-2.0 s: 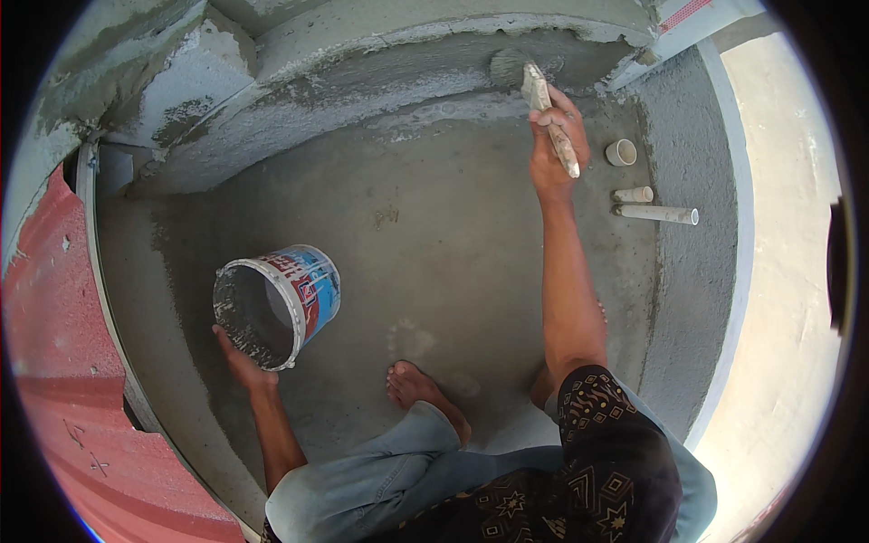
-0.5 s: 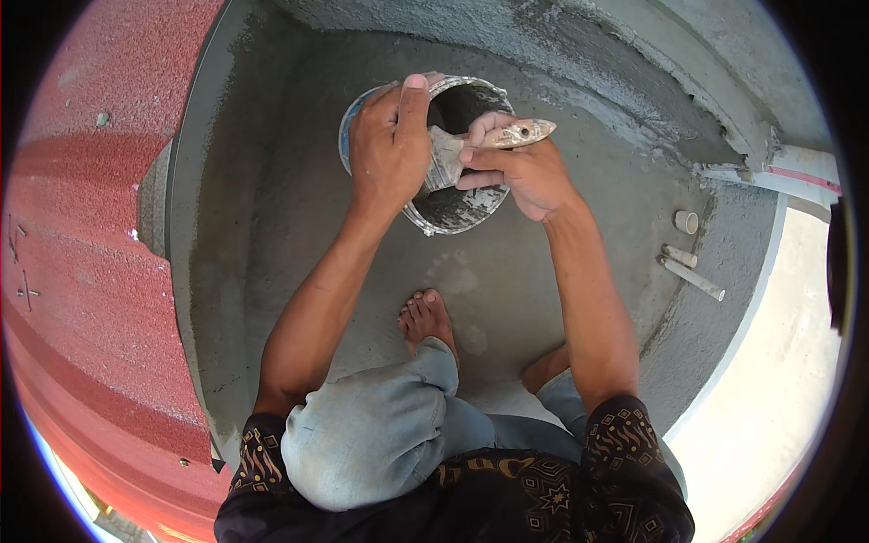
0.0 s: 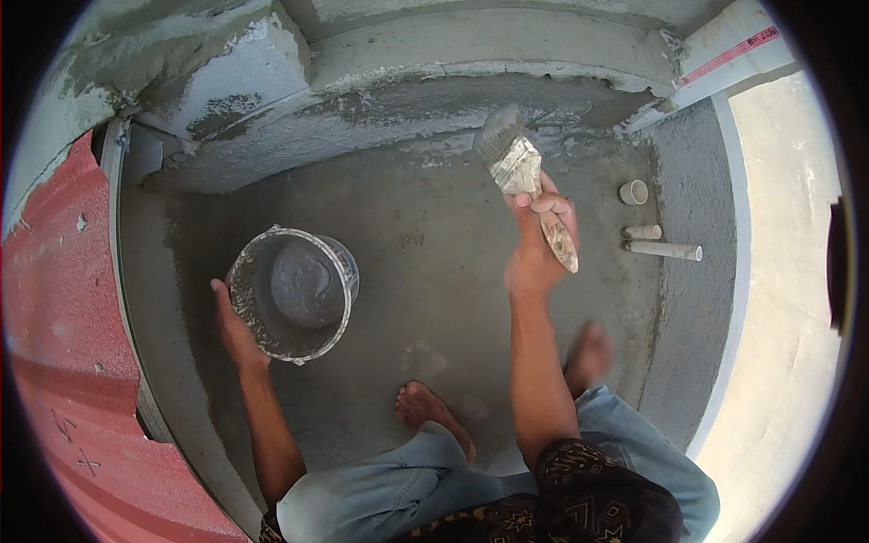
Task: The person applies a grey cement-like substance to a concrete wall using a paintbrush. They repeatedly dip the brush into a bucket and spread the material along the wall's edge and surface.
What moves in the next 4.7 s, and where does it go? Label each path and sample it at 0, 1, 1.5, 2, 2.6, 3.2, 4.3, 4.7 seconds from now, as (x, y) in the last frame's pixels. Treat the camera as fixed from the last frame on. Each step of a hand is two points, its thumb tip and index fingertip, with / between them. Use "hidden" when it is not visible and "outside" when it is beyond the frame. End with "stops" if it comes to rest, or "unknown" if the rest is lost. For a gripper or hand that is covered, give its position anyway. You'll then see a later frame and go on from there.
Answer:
wooden-handled paintbrush: (524, 182) (431, 163) (548, 162) (504, 157) (343, 193) (611, 160) (515, 151) (616, 163)
left hand: (211, 283)/(242, 266) (210, 283)/(236, 277) (207, 301)/(234, 291) (206, 300)/(233, 289) (209, 300)/(233, 291) (211, 302)/(236, 294) (208, 294)/(231, 285) (207, 296)/(231, 286)
right hand: (514, 197)/(525, 201) (428, 186)/(432, 188) (533, 168)/(534, 172) (492, 176)/(495, 179) (353, 221)/(351, 214) (589, 165)/(592, 165) (498, 173)/(500, 171) (599, 169)/(603, 169)

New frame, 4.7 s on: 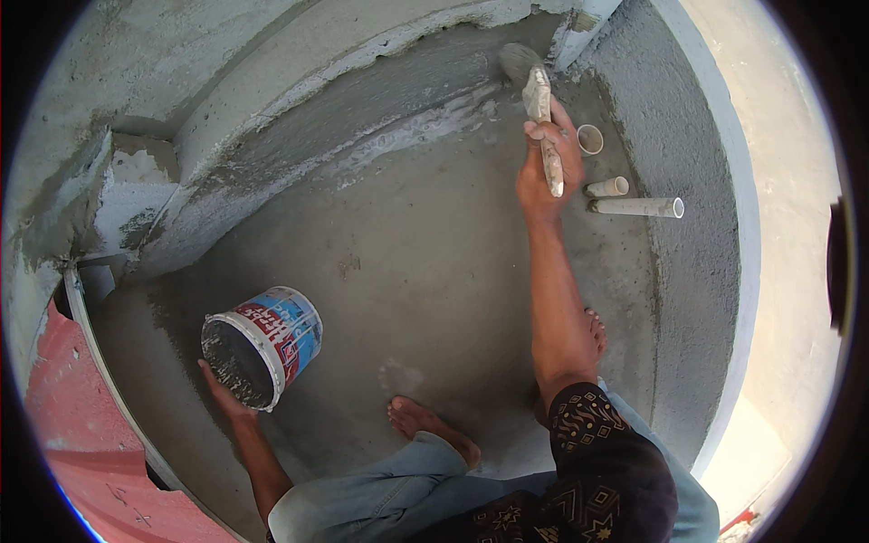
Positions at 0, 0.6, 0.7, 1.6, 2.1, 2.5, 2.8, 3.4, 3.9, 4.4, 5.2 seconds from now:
white plastic bucket with red and blue label: (262, 346) (266, 335) (265, 342) (271, 313) (264, 338) stops
wooden-handled paintbrush: (540, 114) (300, 294) (265, 327) (289, 312) (488, 164) (353, 160) (489, 159) (501, 111) (508, 137) (512, 137) (521, 99)
left hand: (197, 361)/(219, 344) (203, 318)/(223, 304) (206, 313)/(226, 298) (204, 288)/(232, 273) (197, 349)/(220, 331) (196, 352)/(219, 333) (199, 354)/(220, 335) stops
right hand: (523, 127)/(523, 127) (315, 315)/(317, 308) (288, 333)/(270, 336) (297, 305)/(302, 294) (481, 181)/(492, 185) (346, 188)/(352, 183) (477, 163)/(487, 169) (514, 119)/(527, 121) (506, 138)/(516, 140) (499, 144)/(507, 148) (548, 107)/(539, 109)

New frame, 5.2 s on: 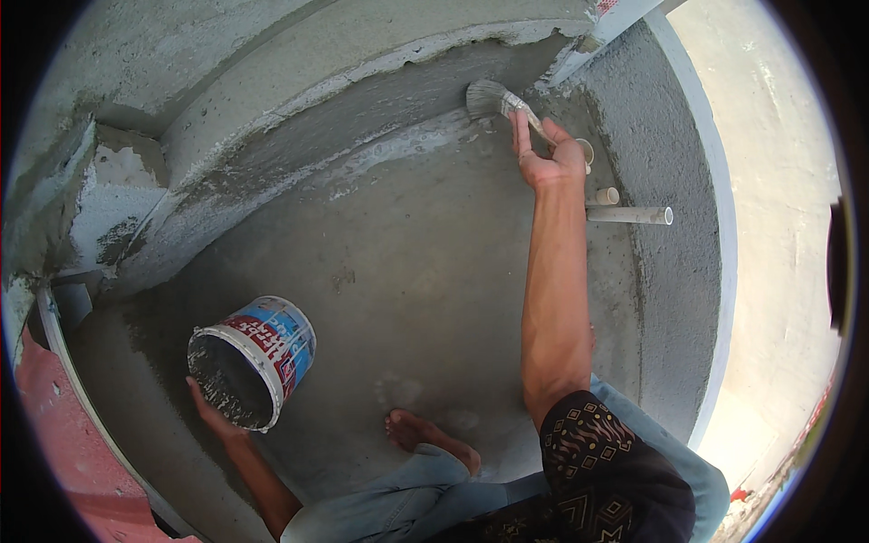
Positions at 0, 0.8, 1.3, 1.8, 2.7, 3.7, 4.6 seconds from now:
wooden-handled paintbrush: (517, 111) (444, 123) (331, 170) (380, 221) (328, 216) (542, 115) (496, 119)
right hand: (545, 120)/(533, 122) (395, 142)/(408, 147) (274, 211)/(298, 202) (413, 234)/(401, 229) (355, 223)/(360, 203) (555, 149)/(550, 133) (508, 154)/(504, 132)

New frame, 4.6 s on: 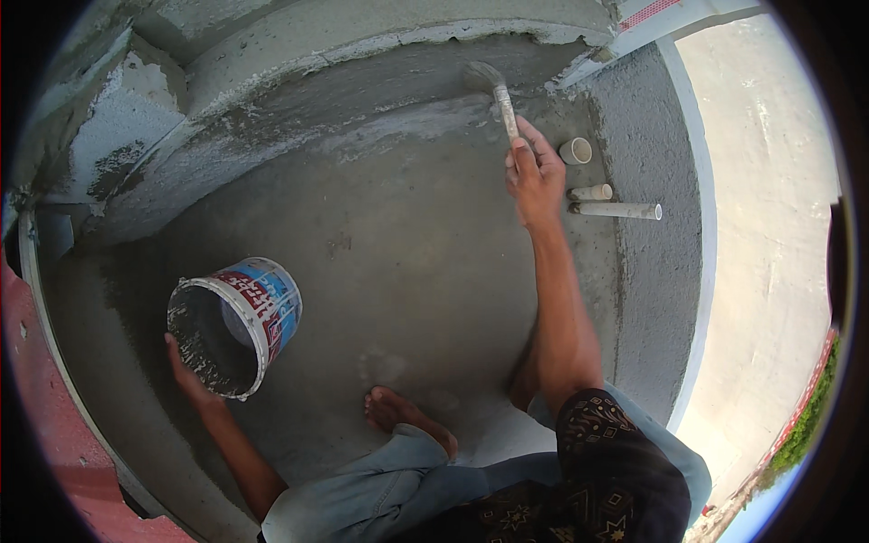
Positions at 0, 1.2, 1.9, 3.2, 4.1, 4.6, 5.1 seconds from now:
wooden-handled paintbrush: (505, 109) (505, 112) (574, 127) (440, 138) (337, 163) (483, 121) (301, 178)
right hand: (513, 141)/(510, 123) (493, 143)/(493, 125) (572, 141)/(563, 123) (464, 149)/(448, 145) (337, 191)/(336, 171) (499, 138)/(502, 131) (320, 198)/(320, 174)

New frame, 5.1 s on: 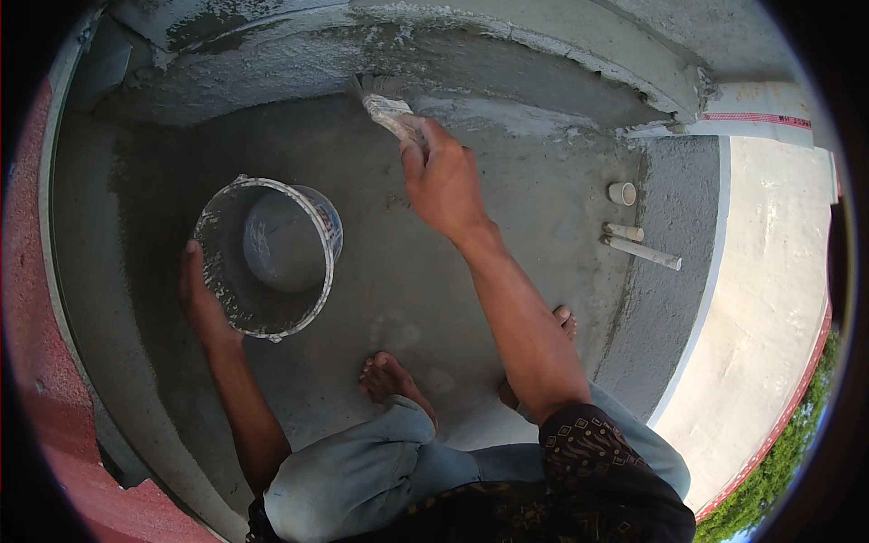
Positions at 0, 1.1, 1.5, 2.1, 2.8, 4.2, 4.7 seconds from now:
white plastic bucket with red and blue label: (267, 255) (335, 244) (290, 220) (231, 285) (228, 288) stops
wooden-handled paintbrush: (399, 122) (374, 219) (420, 219) (431, 116) (487, 128) (503, 133) (565, 157)
left hand: (187, 245)/(206, 231) (329, 160)/(330, 151) (208, 179)/(231, 166) (183, 302)/(171, 272) (182, 314)/(172, 285) stops
right hand: (415, 149)/(417, 126) (366, 240)/(367, 239) (467, 241)/(450, 216) (429, 130)/(433, 130) (505, 143)/(493, 138) (510, 153)/(504, 139) (559, 178)/(560, 165)

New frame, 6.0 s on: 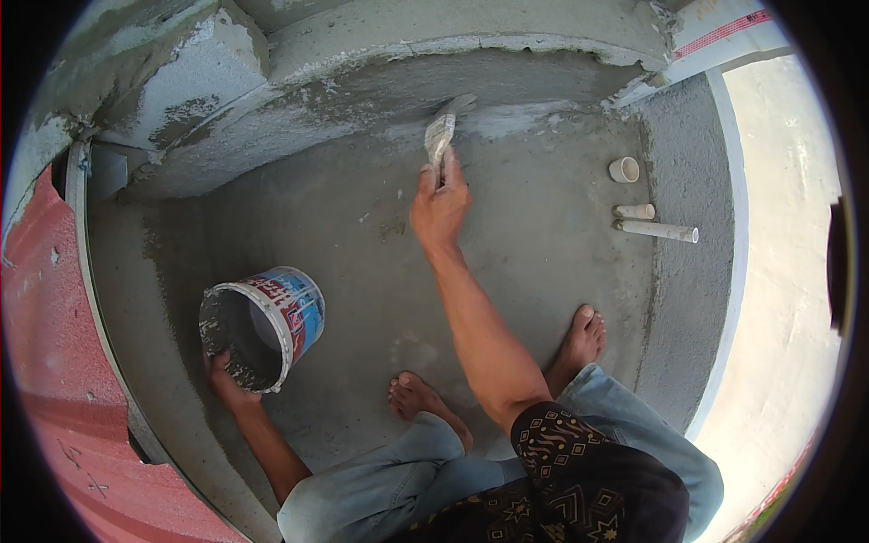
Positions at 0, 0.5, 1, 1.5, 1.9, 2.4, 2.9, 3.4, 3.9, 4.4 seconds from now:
wooden-handled paintbrush: (439, 138) (467, 137) (561, 136) (481, 142) (470, 145) (566, 137) (363, 213) (499, 122) (457, 131) (482, 123)
right hand: (429, 172)/(442, 148) (475, 166)/(479, 139) (552, 161)/(559, 140) (487, 163)/(485, 150) (470, 166)/(473, 154) (555, 155)/(560, 145) (390, 215)/(389, 203) (508, 139)/(521, 133) (487, 160)/(477, 133) (473, 154)/(486, 136)

